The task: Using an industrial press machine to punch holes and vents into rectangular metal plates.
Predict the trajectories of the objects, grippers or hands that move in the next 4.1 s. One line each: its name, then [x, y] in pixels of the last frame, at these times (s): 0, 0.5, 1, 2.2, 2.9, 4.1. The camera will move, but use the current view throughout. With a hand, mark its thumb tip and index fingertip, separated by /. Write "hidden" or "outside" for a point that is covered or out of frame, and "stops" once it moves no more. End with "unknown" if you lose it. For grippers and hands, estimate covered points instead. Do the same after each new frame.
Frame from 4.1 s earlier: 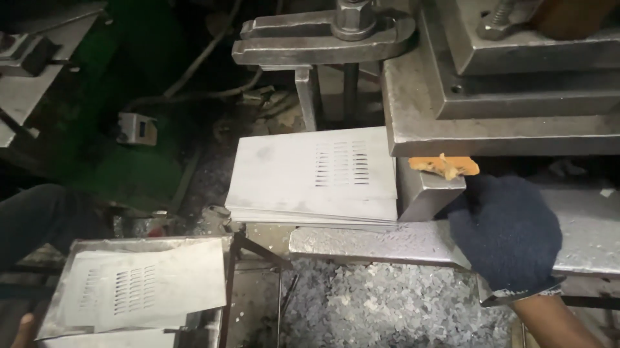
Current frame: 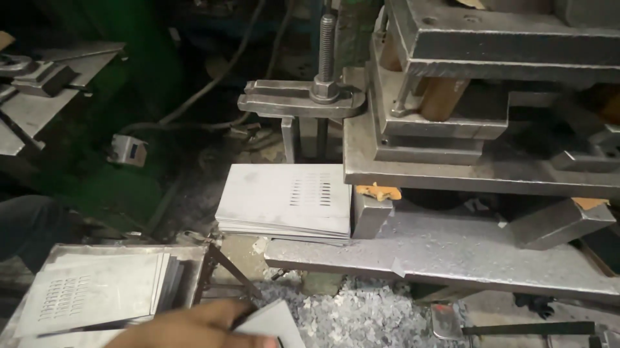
stack of vented metal plates: [271, 329] [279, 273] [287, 212] [302, 190] [291, 184] [316, 200]

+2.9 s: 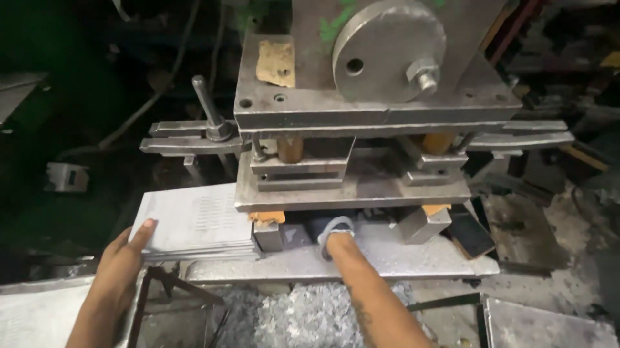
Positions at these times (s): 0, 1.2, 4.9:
stack of vented metal plates: [194, 220] [197, 243] [197, 243]
left hand: [148, 223]/[152, 229] [113, 203]/[102, 208] [60, 162]/[5, 153]
right hand: [310, 221]/[311, 215] [334, 239]/[344, 235] [327, 250]/[342, 243]

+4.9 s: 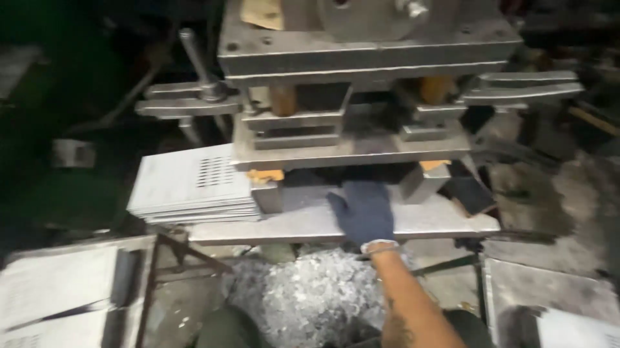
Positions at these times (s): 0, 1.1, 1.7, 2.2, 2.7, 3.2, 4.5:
vented metal plate: hidden [205, 136] [366, 123] hidden hidden hidden [341, 198]
vented metal plate: hidden hidden [198, 164] [198, 164] [198, 164] [198, 164] [296, 169]
left hand: [40, 58]/outside [171, 200]/[188, 197] [281, 128]/[307, 136] [203, 157]/[183, 145] [206, 157]/[185, 141] [202, 159]/[179, 143] [201, 193]/[214, 190]
right hand: [327, 195]/[342, 189] [329, 238]/[323, 217] [366, 140]/[367, 138] [367, 110]/[371, 117] [365, 110]/[370, 115] [354, 110]/[378, 116] [341, 243]/[333, 233]

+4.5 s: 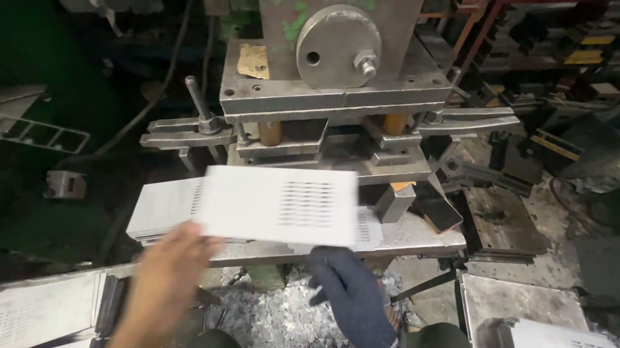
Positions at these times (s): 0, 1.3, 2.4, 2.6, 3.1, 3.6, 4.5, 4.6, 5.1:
vented metal plate: [279, 205] hidden hidden [328, 156] [330, 228] stops
vented metal plate: [170, 207] [170, 207] [170, 207] [170, 207] [165, 209] [142, 224] hidden hidden hidden
left hand: [191, 228]/[203, 226] [177, 206]/[132, 212] [176, 206]/[130, 212] [152, 214]/[132, 215] [109, 229]/[109, 232] [79, 261]/[89, 259] [259, 193]/[278, 190] [238, 206]/[252, 202] [201, 215]/[183, 196]
right hand: [320, 268]/[313, 260] [337, 149]/[343, 157] [342, 155]/[345, 156] [342, 161]/[330, 170] [348, 255]/[336, 256] [343, 267]/[334, 270] [330, 145]/[333, 149] [331, 147]/[336, 154] [340, 150]/[346, 157]

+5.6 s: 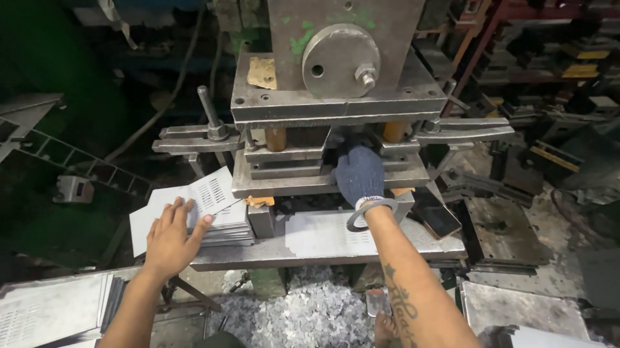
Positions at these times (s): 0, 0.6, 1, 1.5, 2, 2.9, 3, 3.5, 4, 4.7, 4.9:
vented metal plate: hidden hidden [328, 215] [326, 235] [326, 235] [326, 235] [326, 235] [326, 235] [326, 235] [326, 235] hidden
vented metal plate: [184, 209] [184, 209] [185, 211] [205, 243] [335, 187] hidden hidden hidden hidden [344, 186] [343, 228]
left hand: [207, 220]/[187, 201] [209, 219]/[188, 201] [208, 243]/[186, 205] [187, 264]/[210, 232] [242, 258]/[205, 192] [242, 253]/[198, 195] stops
right hand: [342, 157]/[349, 166] [348, 160]/[350, 160] [347, 237]/[333, 240] [321, 271]/[313, 259] [358, 192]/[347, 191] [348, 158]/[340, 159] [345, 161]/[338, 163] [343, 152]/[342, 168] [340, 161]/[347, 166] [359, 209]/[344, 227] [363, 247]/[346, 260]

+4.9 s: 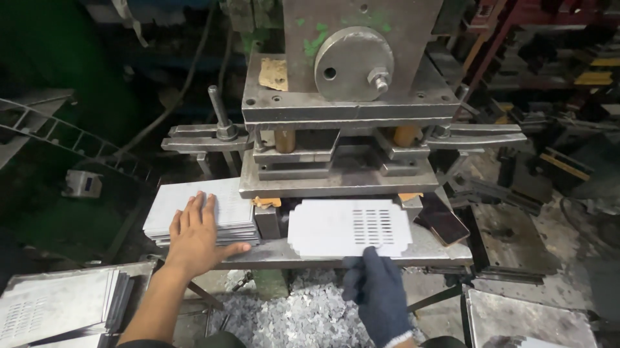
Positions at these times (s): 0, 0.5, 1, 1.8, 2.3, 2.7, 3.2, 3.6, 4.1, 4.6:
vented metal plate: [349, 228] [334, 235] [334, 235] [334, 235] [334, 235] [334, 235] [334, 235] hidden hidden hidden
vented metal plate: [200, 205] [191, 205] [209, 206] hidden hidden hidden hidden [337, 220] [336, 235] [336, 235]
left hand: [247, 250]/[206, 194] [141, 217]/[140, 225] [135, 234]/[151, 235] [206, 191]/[209, 189] [216, 205]/[197, 188] [216, 205]/[197, 189] [216, 207]/[197, 191] [217, 207]/[198, 191] [145, 217]/[137, 223] [121, 233]/[132, 245]
right hand: [369, 248]/[351, 261] [362, 260]/[350, 274] [331, 269]/[326, 270] [342, 157]/[345, 163] [345, 157]/[351, 165] [345, 158]/[351, 165] [346, 156]/[342, 158] [363, 245]/[346, 246] [353, 263]/[343, 270] [350, 280]/[341, 285]

